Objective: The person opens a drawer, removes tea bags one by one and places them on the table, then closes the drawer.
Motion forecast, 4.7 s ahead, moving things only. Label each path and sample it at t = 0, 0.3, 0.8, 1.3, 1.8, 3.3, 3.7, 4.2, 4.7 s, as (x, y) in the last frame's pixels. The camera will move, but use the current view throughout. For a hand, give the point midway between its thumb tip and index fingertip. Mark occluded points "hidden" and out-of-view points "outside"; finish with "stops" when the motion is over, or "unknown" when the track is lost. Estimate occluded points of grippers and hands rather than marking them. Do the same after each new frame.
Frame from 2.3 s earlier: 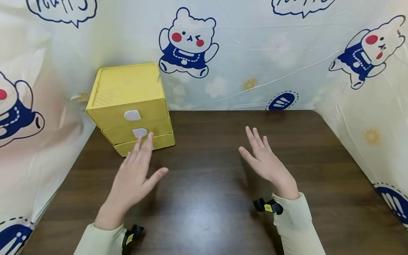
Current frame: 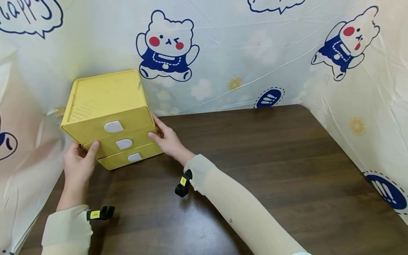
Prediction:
yellow three-drawer organizer: (112, 118) (113, 119) (121, 121) (138, 122) (161, 122) (206, 114) stops
yellow drawer with white handle: (110, 125) (111, 126) (121, 128) (139, 130) (163, 131) (208, 123) stops
left hand: (89, 140) (90, 141) (97, 142) (113, 144) (136, 148) (172, 132) (162, 119) (170, 111) (171, 113)
right hand: (144, 123) (145, 124) (153, 125) (170, 128) (189, 132) (226, 129) (235, 115) (198, 128) (202, 122)

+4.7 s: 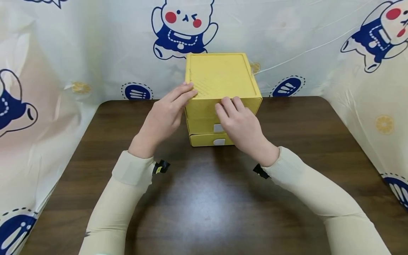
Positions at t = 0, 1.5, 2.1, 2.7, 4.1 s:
yellow drawer with white handle: (222, 108) (225, 116) (225, 127) (225, 130) (227, 131)
right hand: (218, 107) (219, 125) (220, 146) (219, 157) (236, 135)

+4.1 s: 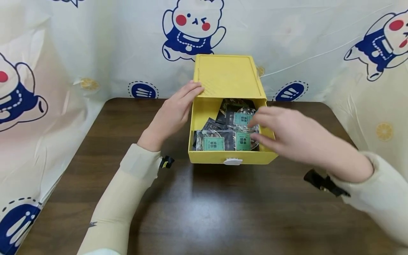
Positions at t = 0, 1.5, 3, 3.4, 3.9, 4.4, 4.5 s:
black tea bag with green label: (214, 141) (212, 141) (286, 106) (299, 120) (290, 145) (288, 150) (288, 150)
right hand: (243, 135) (204, 130) (277, 91) (293, 111) (286, 136) (285, 135) (286, 129)

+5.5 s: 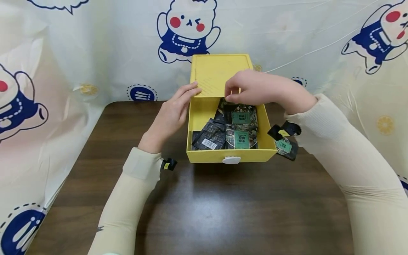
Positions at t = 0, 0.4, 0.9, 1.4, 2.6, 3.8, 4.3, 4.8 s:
black tea bag with green label: (241, 138) (241, 138) (241, 137) (241, 137) (255, 121) (292, 129) (287, 142) (282, 145)
right hand: (221, 100) (220, 122) (218, 127) (222, 127) (238, 100) (286, 114) (281, 130) (280, 117)

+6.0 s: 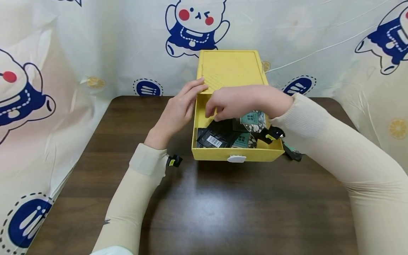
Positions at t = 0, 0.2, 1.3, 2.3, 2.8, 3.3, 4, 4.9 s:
black tea bag with barcode: (216, 135) (216, 135) (217, 128) (208, 123) (211, 111) (233, 96) (289, 85) (292, 142)
right hand: (205, 119) (202, 124) (204, 117) (200, 104) (209, 92) (236, 78) (302, 73) (292, 131)

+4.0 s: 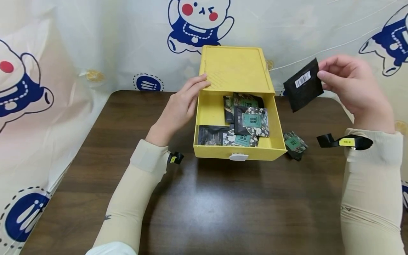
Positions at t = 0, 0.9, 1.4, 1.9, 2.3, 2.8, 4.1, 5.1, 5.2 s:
black tea bag with barcode: (303, 85) (297, 144) (294, 150) stops
black tea bag with barcode: (213, 135) (213, 135) (213, 135) (213, 135) (213, 135) (213, 135) (215, 133) (250, 96) (261, 92)
right hand: (309, 73) (294, 132) (297, 105) (246, 85) (205, 109) (201, 129) (205, 122) (250, 79) (264, 75)

